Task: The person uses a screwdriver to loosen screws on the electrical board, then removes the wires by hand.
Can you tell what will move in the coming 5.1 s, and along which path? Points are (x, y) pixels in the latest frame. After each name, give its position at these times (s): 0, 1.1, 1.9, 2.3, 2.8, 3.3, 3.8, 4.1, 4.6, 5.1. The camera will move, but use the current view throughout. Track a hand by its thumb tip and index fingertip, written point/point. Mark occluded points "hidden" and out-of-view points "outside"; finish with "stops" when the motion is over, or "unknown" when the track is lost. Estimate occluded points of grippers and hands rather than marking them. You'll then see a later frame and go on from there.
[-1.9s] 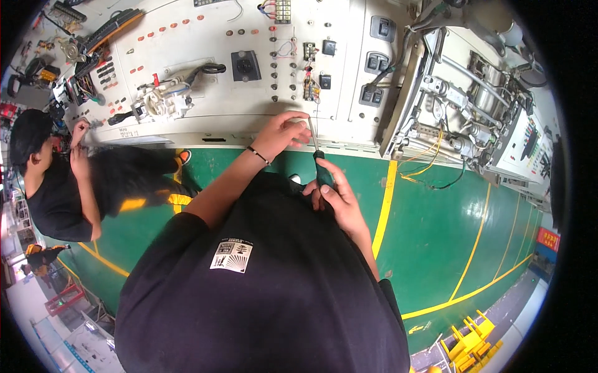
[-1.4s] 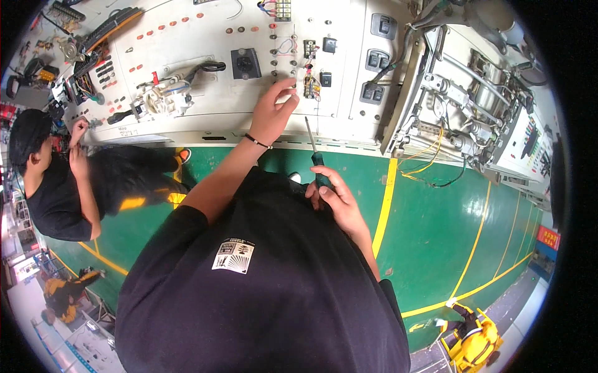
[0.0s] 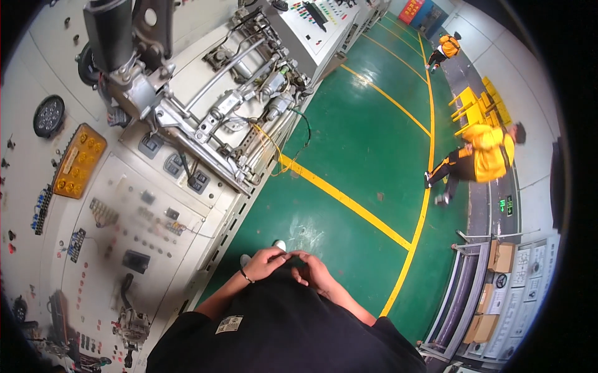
green-handled screwdriver: (292, 260) (383, 198) (398, 143) (401, 122) (409, 94) (411, 76) (391, 54) (381, 52) (385, 61) (382, 59)
left hand: (285, 257)/(286, 257) (378, 200)/(378, 198) (401, 139)/(390, 146) (403, 118)/(397, 124) (409, 90)/(407, 97) (413, 73)/(410, 79) (389, 49)/(390, 55) (378, 48)/(379, 55) (386, 57)/(386, 65) (384, 54)/(383, 63)
right hand: (302, 255)/(288, 258) (401, 199)/(395, 195) (409, 147)/(405, 143) (410, 125)/(406, 121) (417, 95)/(414, 93) (417, 79)/(411, 77) (397, 51)/(389, 52) (384, 45)/(380, 48) (384, 57)/(382, 58) (383, 57)/(379, 57)

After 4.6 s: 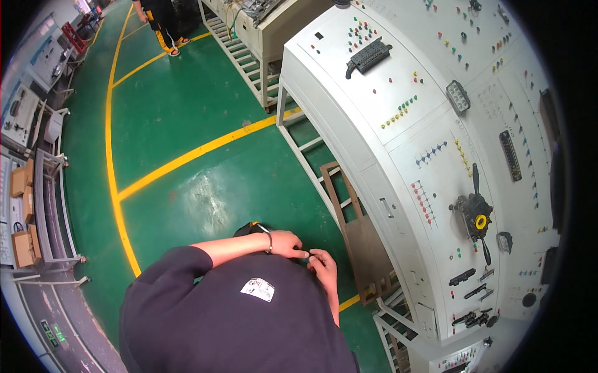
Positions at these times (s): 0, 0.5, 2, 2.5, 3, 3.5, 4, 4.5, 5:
green-handled screwdriver: (301, 254) (310, 256) (317, 252) (304, 250) (300, 300) (246, 321) (259, 343) (351, 362) outside
left hand: (307, 256)/(293, 254) (319, 261)/(303, 257) (319, 257)/(308, 252) (304, 252)/(299, 248) (288, 234)/(286, 232) (324, 290)/(320, 280) (300, 363)/(300, 355) (377, 360)/(369, 362) outside
right hand: (311, 258)/(311, 252) (316, 268)/(320, 256) (318, 260)/(317, 255) (294, 253)/(298, 248) (289, 298)/(289, 301) (245, 314)/(243, 314) (260, 342)/(257, 339) (347, 364)/(347, 362) outside

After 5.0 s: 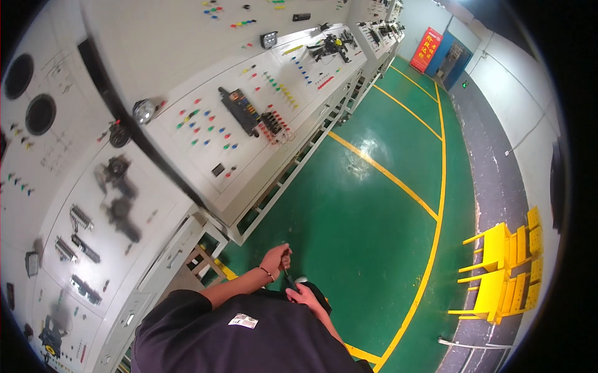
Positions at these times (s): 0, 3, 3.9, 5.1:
green-handled screwdriver: (289, 279) (417, 136) (414, 112) (419, 92)
left hand: (284, 243)/(286, 253) (375, 123)/(377, 124) (387, 98)/(387, 100) (392, 42)/(389, 40)
right hand: (288, 289)/(291, 293) (413, 135)/(414, 138) (412, 113)/(413, 114) (417, 92)/(418, 93)

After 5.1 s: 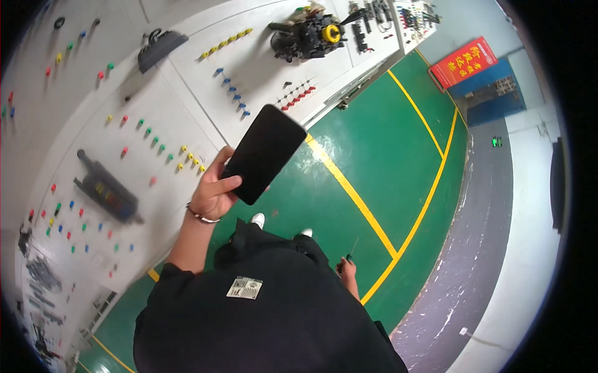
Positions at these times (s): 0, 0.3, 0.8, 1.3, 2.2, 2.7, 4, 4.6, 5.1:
green-handled screwdriver: (349, 257) (345, 231) (356, 216) (345, 222) (361, 222) (374, 213) (410, 160) (404, 172) (417, 147)
black smartphone: (263, 154) (281, 168) (279, 165) (254, 170) (283, 170) hidden hidden hidden hidden
left hand: (238, 182)/(237, 149) (270, 188)/(279, 150) (252, 165)/(287, 151) (227, 171)/(257, 153) (295, 167)/(281, 153) (312, 170)/(304, 164) (349, 108)/(345, 109) (369, 104)/(361, 106) (357, 106)/(351, 106)
right hand: (342, 257)/(343, 261) (340, 234)/(342, 238) (350, 219)/(351, 223) (340, 225)/(341, 229) (356, 221)/(355, 225) (370, 212)/(370, 216) (408, 158)/(407, 160) (402, 169)/(401, 171) (414, 146)/(414, 148)

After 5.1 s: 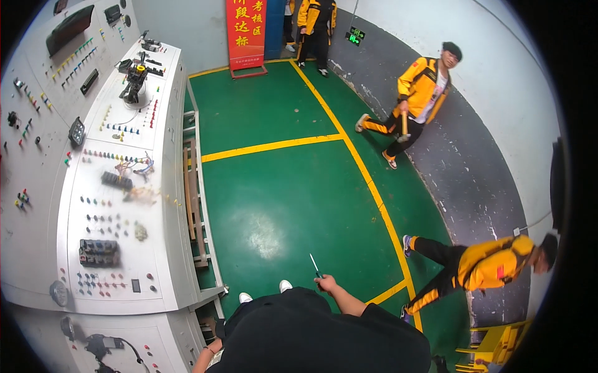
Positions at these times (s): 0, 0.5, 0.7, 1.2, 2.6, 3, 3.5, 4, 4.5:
green-handled screwdriver: (319, 274) (326, 286) (325, 280) (325, 287) hidden hidden hidden hidden hidden
left hand: (232, 337)/(228, 327) (227, 336)/(227, 333) (226, 334)/(224, 329) (232, 330)/(227, 320) (267, 281)/(262, 281) (262, 282)/(258, 285) (260, 286)/(253, 285) (263, 293)/(257, 287) (250, 290)/(253, 288)
right hand: (314, 279)/(318, 282) (321, 288)/(324, 289) (320, 284)/(323, 286) (322, 288)/(326, 292) (306, 297)/(306, 298) (295, 307)/(298, 310) (279, 316)/(285, 324) (276, 324)/(272, 332) (276, 324)/(271, 331)

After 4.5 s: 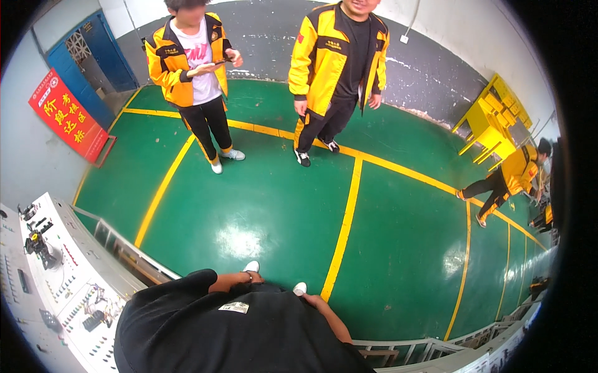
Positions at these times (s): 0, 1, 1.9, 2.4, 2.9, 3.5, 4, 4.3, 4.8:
green-handled screwdriver: hidden (313, 248) (151, 197) (168, 180) (197, 271) (222, 219) (264, 236) (280, 243) (281, 255)
left hand: (254, 293)/(255, 289) (190, 192)/(199, 188) (141, 186)/(149, 197) (182, 176)/(177, 187) (203, 273)/(201, 279) (230, 222)/(227, 229) (268, 244)/(262, 247) (272, 253)/(278, 240) (254, 267)/(265, 256)
right hand: (301, 294)/(305, 301) (296, 260)/(314, 253) (228, 259)/(231, 266) (241, 253)/(243, 261) (323, 300)/(324, 302) (292, 250)/(292, 248) (257, 238)/(255, 237) (271, 237)/(267, 236) (280, 246)/(272, 249)

